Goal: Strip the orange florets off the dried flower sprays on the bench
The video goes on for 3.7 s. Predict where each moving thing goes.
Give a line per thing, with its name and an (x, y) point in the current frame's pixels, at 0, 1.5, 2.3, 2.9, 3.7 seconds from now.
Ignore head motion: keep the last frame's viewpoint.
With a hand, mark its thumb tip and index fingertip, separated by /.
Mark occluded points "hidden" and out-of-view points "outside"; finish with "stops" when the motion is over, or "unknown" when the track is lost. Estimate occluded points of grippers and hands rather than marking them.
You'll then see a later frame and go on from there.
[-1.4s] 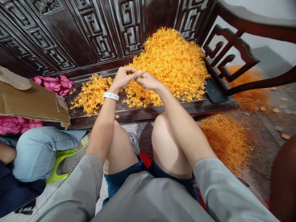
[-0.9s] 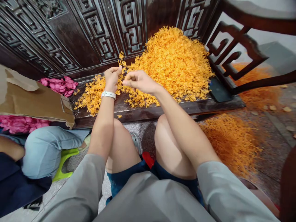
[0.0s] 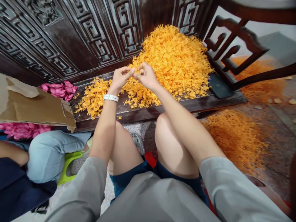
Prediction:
orange flower spray: (136, 70) hidden (122, 73) (131, 68) (136, 71)
right hand: (130, 72)/(136, 70) (130, 57)/(134, 67) (133, 53)/(137, 60) (138, 60)/(141, 62) (134, 72)/(140, 71)

